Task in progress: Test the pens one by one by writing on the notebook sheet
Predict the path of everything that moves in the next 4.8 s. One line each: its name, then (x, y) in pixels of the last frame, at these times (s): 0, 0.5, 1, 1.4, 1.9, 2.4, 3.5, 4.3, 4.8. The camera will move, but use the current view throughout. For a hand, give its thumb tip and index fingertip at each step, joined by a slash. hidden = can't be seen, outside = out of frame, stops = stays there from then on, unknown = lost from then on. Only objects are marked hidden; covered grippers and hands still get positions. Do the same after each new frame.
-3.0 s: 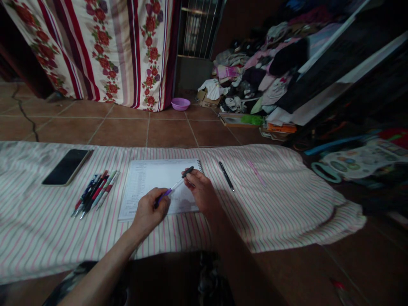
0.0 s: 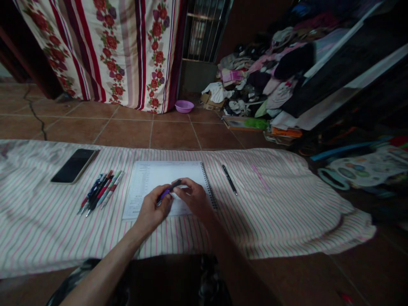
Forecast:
black pen grip section: (176, 184) (176, 184) (177, 185) (178, 186) (180, 190) (180, 192) (182, 196) (174, 187) (178, 188)
left hand: (170, 195)/(172, 188) (171, 194)/(177, 193) (171, 194)/(176, 194) (169, 195)/(174, 193) (168, 196)/(173, 193) (168, 199)/(171, 197) (169, 202)/(172, 201) stops
right hand: (175, 189)/(173, 185) (176, 190)/(174, 186) (175, 190)/(174, 185) (174, 190)/(176, 186) (173, 193)/(176, 191) (172, 193)/(174, 195) (172, 190)/(176, 204) (174, 191)/(170, 185) (169, 191)/(174, 193)

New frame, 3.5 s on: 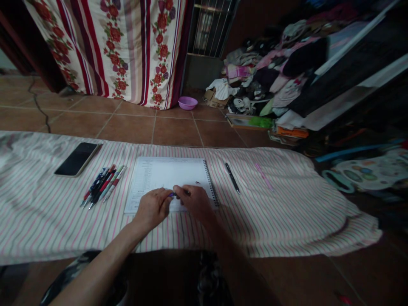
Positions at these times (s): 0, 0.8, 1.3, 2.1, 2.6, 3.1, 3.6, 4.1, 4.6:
black pen grip section: (184, 192) (176, 183) (180, 184) (179, 183) (176, 184) stops
left hand: (171, 198)/(174, 197) (176, 194)/(177, 198) stops
right hand: (175, 186)/(178, 200) (177, 187)/(172, 181) (172, 187)/(177, 190) (174, 185)/(177, 187) (176, 185)/(174, 182) (177, 183)/(172, 179) (176, 184)/(173, 178) (176, 184)/(173, 180) (175, 183)/(174, 184)

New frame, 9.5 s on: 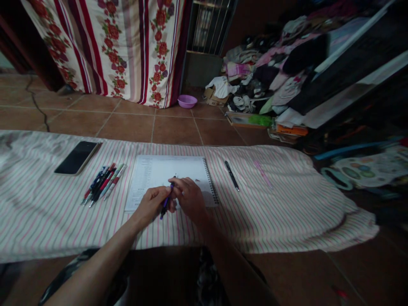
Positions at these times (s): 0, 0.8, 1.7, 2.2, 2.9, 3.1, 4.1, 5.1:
purple pen: (167, 201) (183, 177) (181, 175) (189, 173) (193, 172) (187, 180) (164, 195) (164, 193)
black pen grip section: (172, 185) (175, 185) (175, 186) (180, 183) (182, 179) (180, 179) (170, 181) (169, 180)
small silver pen tip: (198, 180) (198, 180) (198, 180) hidden hidden hidden (197, 178) (208, 169)
left hand: (172, 187)/(174, 204) (158, 180)/(161, 187) (159, 182)/(161, 187) (159, 182)/(161, 187) (159, 182)/(162, 187) (162, 183)/(166, 189) (170, 189)/(172, 189) (169, 188)/(172, 189)
right hand: (175, 186)/(168, 182) (174, 185)/(170, 183) (174, 187)/(171, 187) (179, 183)/(176, 184) (183, 179)/(179, 178) (181, 181)/(177, 176) (198, 179)/(195, 175) (209, 171)/(205, 169)

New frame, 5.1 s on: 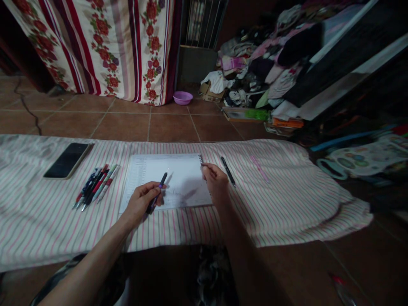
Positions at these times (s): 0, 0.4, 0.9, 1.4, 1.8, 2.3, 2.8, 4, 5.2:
purple pen: (157, 192) (161, 194) (166, 193) (168, 195) (169, 195) (163, 197) (138, 299) hidden hidden
black pen grip section: (163, 179) (167, 181) (172, 186) (174, 188) (175, 189) (168, 191) (155, 280) hidden hidden
small silver pen tip: (203, 166) (200, 167) (195, 170) (185, 177) (184, 179) (193, 176) outside hidden hidden
left hand: (163, 188)/(166, 188) (167, 190)/(170, 190) (170, 194)/(172, 196) (172, 196)/(175, 197) (172, 197)/(175, 198) (166, 199)/(167, 205) outside/(151, 283) unknown
right hand: (204, 168)/(200, 166) (202, 168)/(200, 166) (196, 172)/(194, 170) (188, 178)/(183, 177) (187, 180)/(181, 179) (195, 176)/(193, 174) (202, 265)/(200, 246) unknown

